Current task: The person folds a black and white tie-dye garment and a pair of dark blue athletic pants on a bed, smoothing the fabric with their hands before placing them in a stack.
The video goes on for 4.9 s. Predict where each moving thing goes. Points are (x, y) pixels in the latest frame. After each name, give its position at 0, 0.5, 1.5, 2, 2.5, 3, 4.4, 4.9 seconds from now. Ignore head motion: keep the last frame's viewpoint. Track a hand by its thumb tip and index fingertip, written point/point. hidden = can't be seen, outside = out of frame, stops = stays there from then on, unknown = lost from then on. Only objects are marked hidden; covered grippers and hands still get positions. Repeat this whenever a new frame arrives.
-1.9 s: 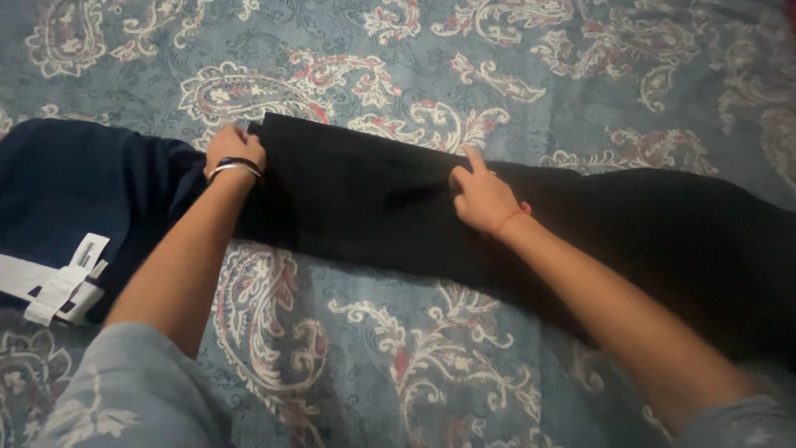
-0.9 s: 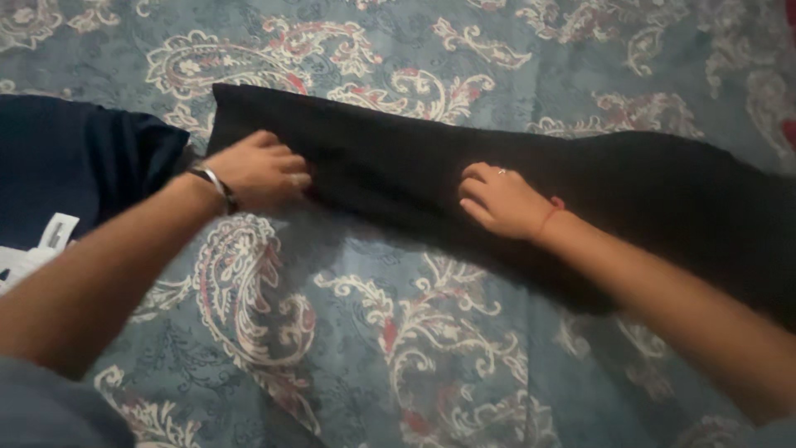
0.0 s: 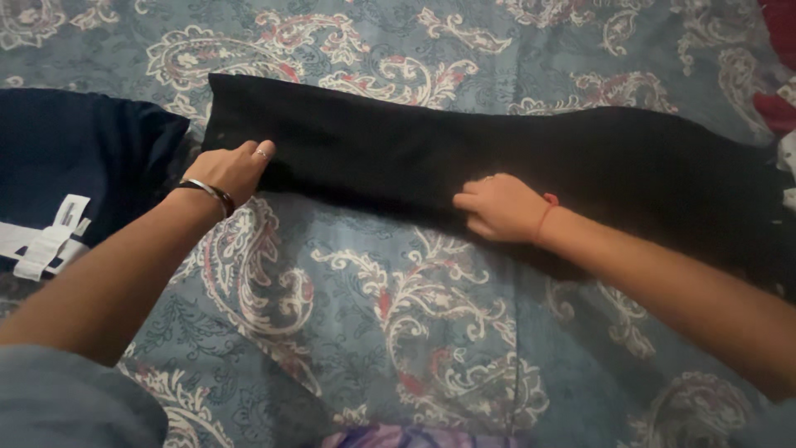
black pants: (516, 180) (507, 199) (490, 183) (494, 181) (547, 195) (577, 196) (561, 187) (546, 189)
left hand: (250, 164)/(263, 151) (223, 159)/(208, 162) (245, 141)/(194, 154) (237, 153)/(220, 163) (354, 104)/(348, 94) (429, 226)/(445, 158) (373, 126)/(380, 135) (334, 135)/(344, 141)
right hand: (469, 220)/(466, 209) (416, 187)/(421, 181) (361, 164)/(365, 124) (365, 154)/(365, 133) (431, 121)/(418, 127) (457, 151)/(449, 161) (439, 163)/(468, 130) (420, 167)/(438, 140)

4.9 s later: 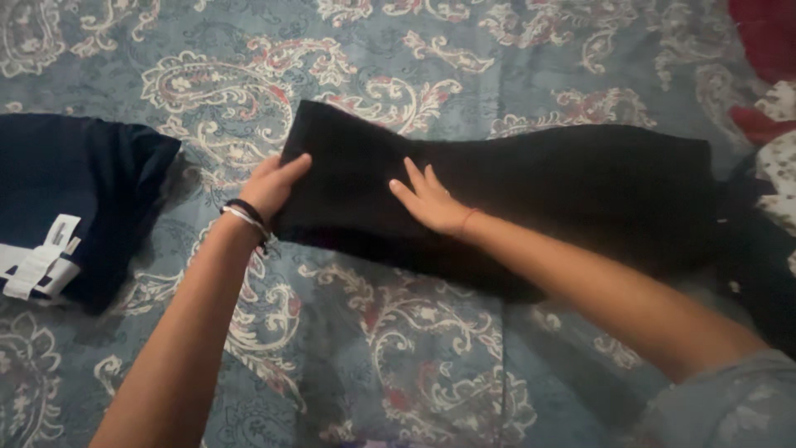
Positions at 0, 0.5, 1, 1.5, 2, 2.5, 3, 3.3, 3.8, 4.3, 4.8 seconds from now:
black pants: (516, 205) (582, 201) (584, 208) (583, 194) (591, 197) (584, 195) (589, 199) (605, 193) (577, 196) (516, 201) (500, 194)
left hand: (307, 157)/(317, 163) (460, 136)/(432, 103) (538, 203)/(531, 167) (526, 240)/(547, 182) (550, 238)/(563, 178) (557, 238)/(577, 163) (561, 243)/(585, 173) (570, 254)/(586, 183) (575, 117)/(561, 141) (480, 158)/(465, 155) (445, 180)/(412, 180)
right hand: (394, 186)/(411, 159) (499, 141)/(473, 147) (545, 200)/(540, 183) (569, 195)/(598, 155) (686, 187)/(728, 165) (689, 198)/(724, 206) (705, 202)/(707, 210) (736, 186)/(723, 181) (654, 164)/(682, 110) (507, 194)/(510, 179) (545, 215)/(557, 166)

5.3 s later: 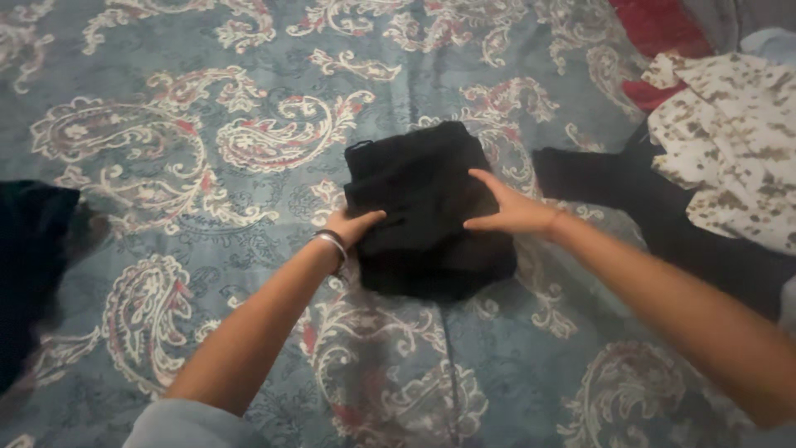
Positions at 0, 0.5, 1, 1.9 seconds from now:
black pants: (429, 212) (344, 211) (60, 264) outside
left hand: (380, 213)/(369, 212) (291, 236)/(291, 218) outside outside
right hand: (469, 227)/(472, 171) (412, 222)/(388, 170) (145, 228)/(127, 202) outside

